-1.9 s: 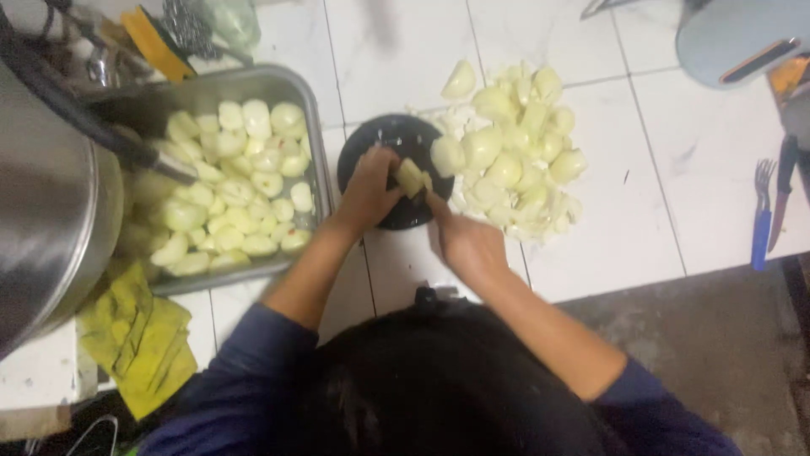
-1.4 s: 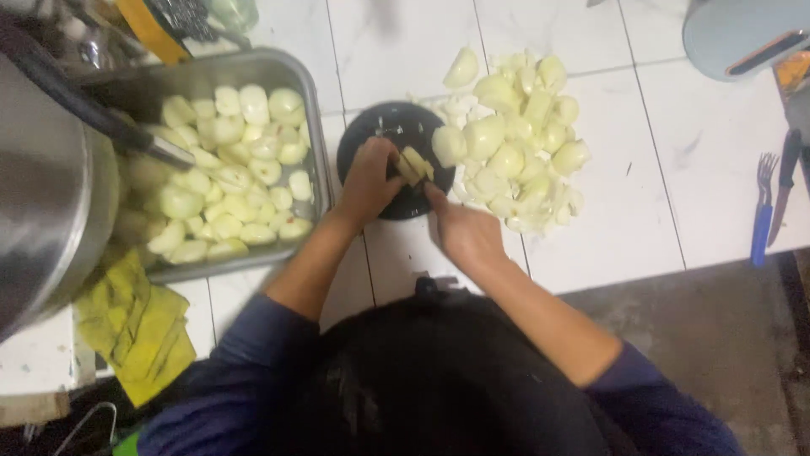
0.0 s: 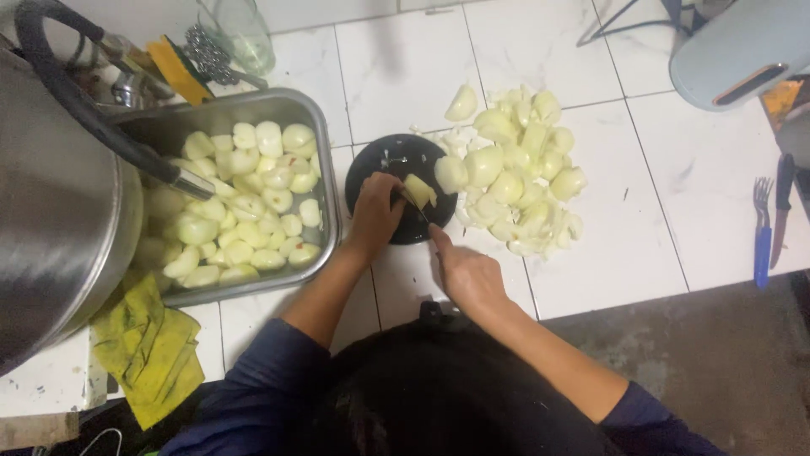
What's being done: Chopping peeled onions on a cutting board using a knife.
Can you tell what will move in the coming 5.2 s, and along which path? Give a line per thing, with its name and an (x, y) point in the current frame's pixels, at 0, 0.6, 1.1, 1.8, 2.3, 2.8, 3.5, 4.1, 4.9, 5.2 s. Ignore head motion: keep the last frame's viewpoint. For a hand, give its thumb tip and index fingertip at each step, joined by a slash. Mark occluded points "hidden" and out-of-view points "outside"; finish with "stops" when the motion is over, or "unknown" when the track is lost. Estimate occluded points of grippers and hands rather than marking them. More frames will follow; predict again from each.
dark-handled kitchen knife: (425, 220) (419, 211) (428, 207) (483, 201) (465, 198) (490, 215) (437, 203) (431, 209) (420, 197) (421, 201)
peeled onion piece: (309, 213) (309, 213) (309, 213) (300, 213) (283, 232) (414, 186) stops
left hand: (401, 196)/(397, 184) (399, 202)/(399, 187) (291, 220)/(284, 208) (299, 224)/(297, 208) (277, 242)/(272, 224) (400, 197)/(398, 177) (409, 184)/(404, 181) (402, 186)/(400, 187) (392, 183)/(393, 185) (388, 189)/(394, 189)
right hand: (437, 253)/(435, 223) (433, 240)/(426, 211) (444, 243)/(433, 215) (487, 237)/(491, 200) (471, 222)/(466, 195) (511, 248)/(506, 219) (450, 240)/(445, 198) (444, 239)/(437, 199) (439, 244)/(431, 204) (431, 240)/(427, 200)

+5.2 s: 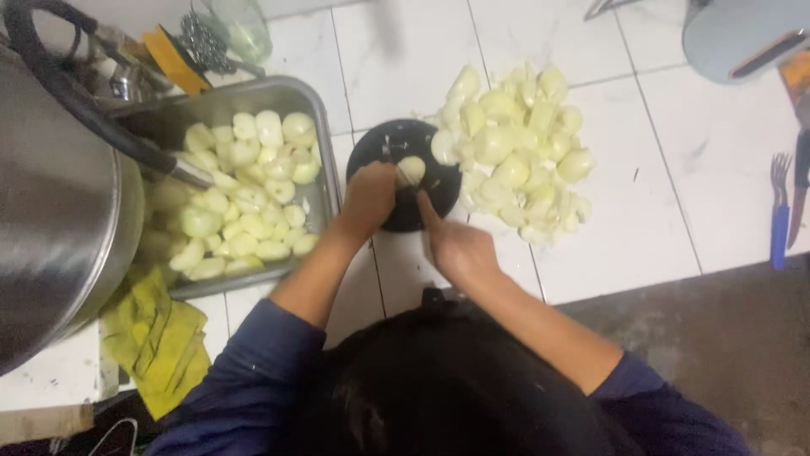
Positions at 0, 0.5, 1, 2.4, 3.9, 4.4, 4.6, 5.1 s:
dark-handled kitchen knife: (418, 190) (413, 197) (410, 194) (419, 187) (523, 183) (461, 219) (455, 223) (441, 219)
peeled onion piece: (294, 215) (294, 215) (294, 215) (294, 215) (399, 175) (403, 203) (408, 203) (416, 202)
left hand: (386, 179)/(392, 179) (389, 186)/(394, 190) (382, 186)/(385, 187) (385, 188)/(380, 162) (407, 179)/(386, 158) (399, 203)/(403, 185) (399, 220)/(403, 190) (403, 201)/(412, 195)
right hand: (429, 229)/(423, 189) (433, 233)/(424, 192) (431, 234)/(418, 194) (442, 239)/(427, 193) (524, 229)/(523, 204) (474, 249)/(469, 224) (465, 259)/(466, 216) (457, 257)/(446, 219)

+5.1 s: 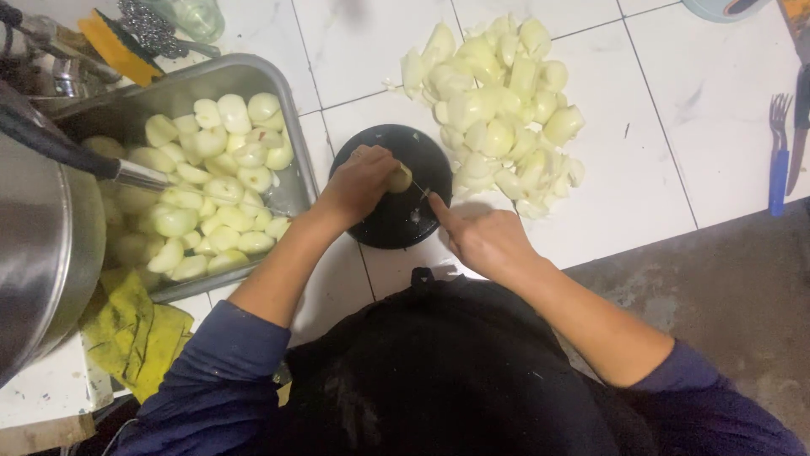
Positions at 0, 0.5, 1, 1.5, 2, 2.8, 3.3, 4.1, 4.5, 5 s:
dark-handled kitchen knife: (427, 194) (413, 183) (415, 195) (404, 184) (408, 183) (400, 174) (407, 187) (410, 198) (468, 158) (473, 172)
left hand: (386, 177)/(395, 169) (387, 182)/(392, 172) (382, 182)/(385, 172) (381, 178)/(381, 167) (382, 180)/(387, 166) (388, 181)/(390, 176) (389, 177)/(386, 170) (324, 182)/(317, 173) (289, 241)/(297, 215) (273, 211)/(274, 214)
right hand: (446, 232)/(431, 193) (439, 218)/(419, 175) (433, 226)/(413, 183) (428, 219)/(407, 177) (434, 210)/(417, 170) (427, 223)/(411, 177) (425, 224)/(410, 181) (430, 234)/(412, 195) (486, 201)/(476, 160) (492, 218)/(484, 178)

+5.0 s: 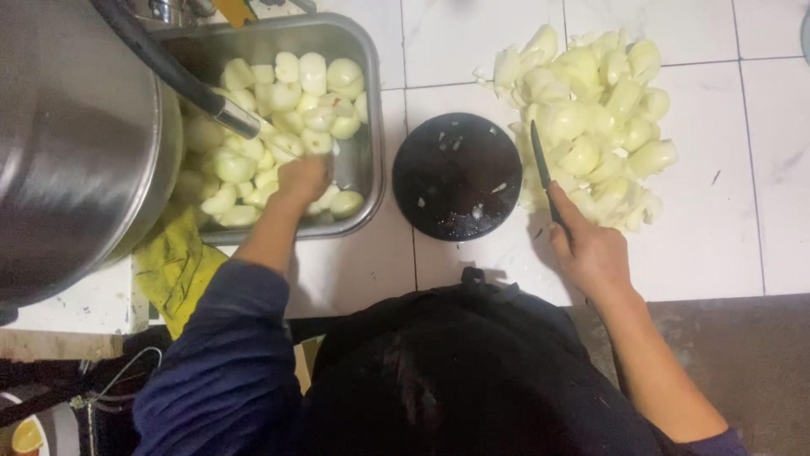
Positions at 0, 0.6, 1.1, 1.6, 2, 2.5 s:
dark-handled kitchen knife: (545, 177) (535, 186) (523, 188) (519, 189) stops
peeled onion piece: hidden (312, 165) (299, 156) (300, 158) (301, 163) (250, 178)
left hand: (322, 172)/(321, 175) (316, 167)/(317, 155) (303, 146)/(301, 135) (296, 138)/(295, 142) (288, 138)/(310, 153) (261, 192)/(256, 180)
right hand: (554, 228)/(556, 185) (544, 234)/(545, 192) (535, 236)/(531, 193) (532, 238)/(530, 195) (531, 240)/(529, 196) (528, 243)/(525, 200)

